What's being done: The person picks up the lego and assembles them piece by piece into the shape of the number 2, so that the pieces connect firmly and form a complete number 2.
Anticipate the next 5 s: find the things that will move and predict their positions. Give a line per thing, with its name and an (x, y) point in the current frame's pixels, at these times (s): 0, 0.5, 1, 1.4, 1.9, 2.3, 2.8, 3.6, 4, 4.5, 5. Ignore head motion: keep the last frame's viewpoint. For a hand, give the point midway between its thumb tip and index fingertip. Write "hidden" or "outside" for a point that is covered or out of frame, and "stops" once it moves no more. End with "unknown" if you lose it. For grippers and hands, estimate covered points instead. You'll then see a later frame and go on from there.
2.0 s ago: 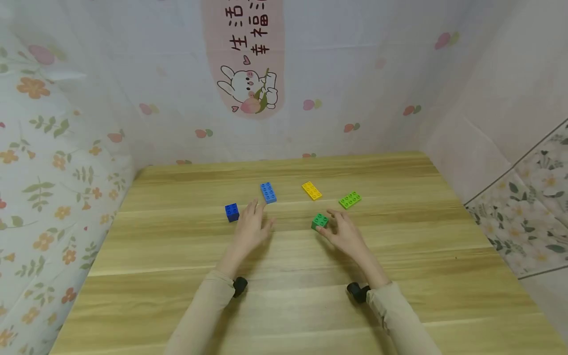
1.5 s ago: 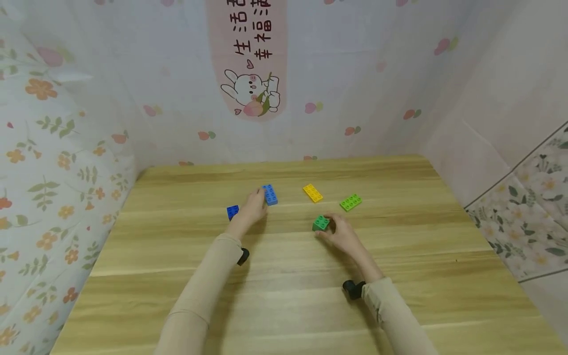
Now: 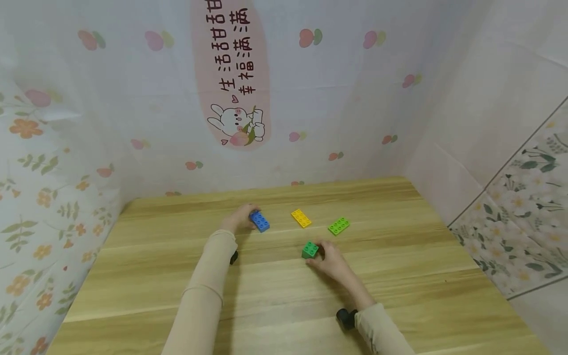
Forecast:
light blue flat lego plate: (259, 221) (261, 222) (257, 221) (260, 218) (261, 216) (270, 220) (281, 233) (286, 237) stops
green square lego brick: (310, 250) (311, 249) (319, 242) (321, 236) (324, 228) (320, 221) (316, 221) (316, 222) (317, 222) (314, 222) (303, 223)
left hand: (261, 220) (258, 222) (254, 221) (257, 219) (258, 218) (266, 223) (279, 235) stops
right hand: (313, 255) (315, 253) (323, 245) (326, 238) (328, 231) (324, 223) (321, 223) (321, 225) (322, 225) (319, 225) (307, 225)

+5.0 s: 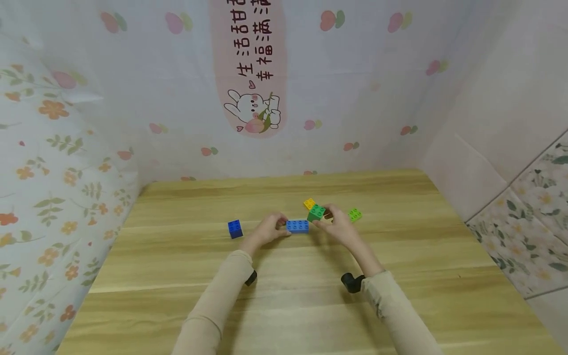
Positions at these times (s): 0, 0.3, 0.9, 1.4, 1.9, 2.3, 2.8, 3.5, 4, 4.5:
green square lego brick: (316, 213) (309, 213) (298, 216) (296, 216) (293, 218) stops
right hand: (321, 216) (312, 215) (302, 216) (299, 216) (296, 218) (295, 220) (296, 222) (296, 223) (297, 223) (301, 219)

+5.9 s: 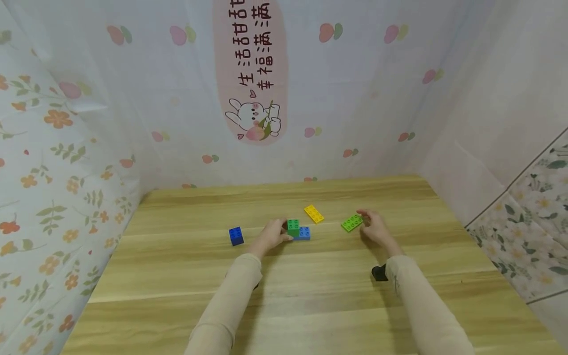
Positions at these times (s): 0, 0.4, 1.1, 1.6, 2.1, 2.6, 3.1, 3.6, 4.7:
lime green flat lego plate: (352, 222) (351, 222) (349, 221) (350, 220) (347, 214) (335, 209) (324, 207) (311, 211) (300, 220)
right hand: (364, 219) (358, 220) (357, 222) (357, 223) (355, 218) (344, 213) (332, 210) (320, 214) (309, 222)

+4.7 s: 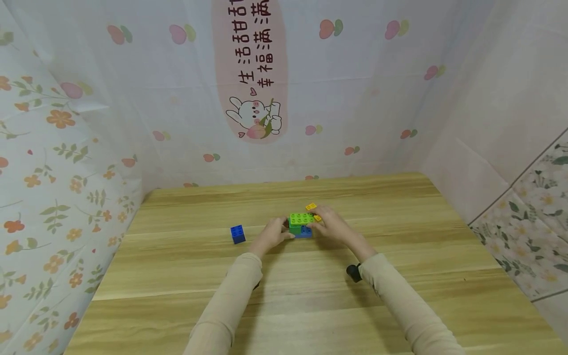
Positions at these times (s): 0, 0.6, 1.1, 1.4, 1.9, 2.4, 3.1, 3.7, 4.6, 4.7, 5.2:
left hand: (296, 230) (297, 230) (296, 222) (298, 219) (297, 220) (297, 219) (285, 219) (237, 222) (237, 233) (238, 233) (239, 238)

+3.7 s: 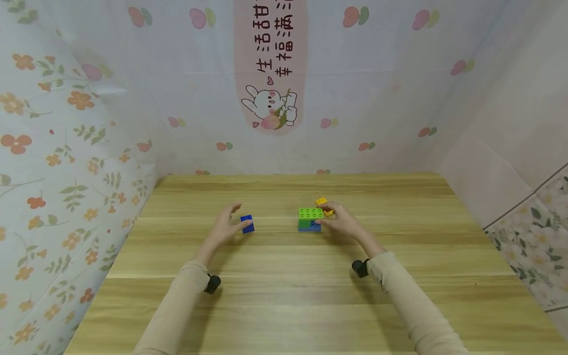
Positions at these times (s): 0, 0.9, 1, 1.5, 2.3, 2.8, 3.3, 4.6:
dark blue square lego brick: (247, 224) (247, 224) (247, 224) (247, 225) (249, 219) (263, 213) (272, 208) (309, 204)
left hand: (248, 213) (247, 224) (248, 224) (249, 228) (249, 223) (265, 216) (274, 212) (312, 209)

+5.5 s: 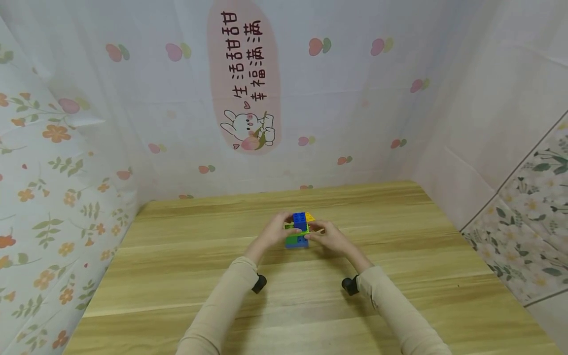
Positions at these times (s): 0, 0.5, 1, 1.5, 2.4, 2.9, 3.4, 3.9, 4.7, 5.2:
right hand: (308, 231) (309, 232) (307, 234) (306, 238) (307, 239) (307, 239) (306, 239) (321, 229) (315, 228) (316, 229)

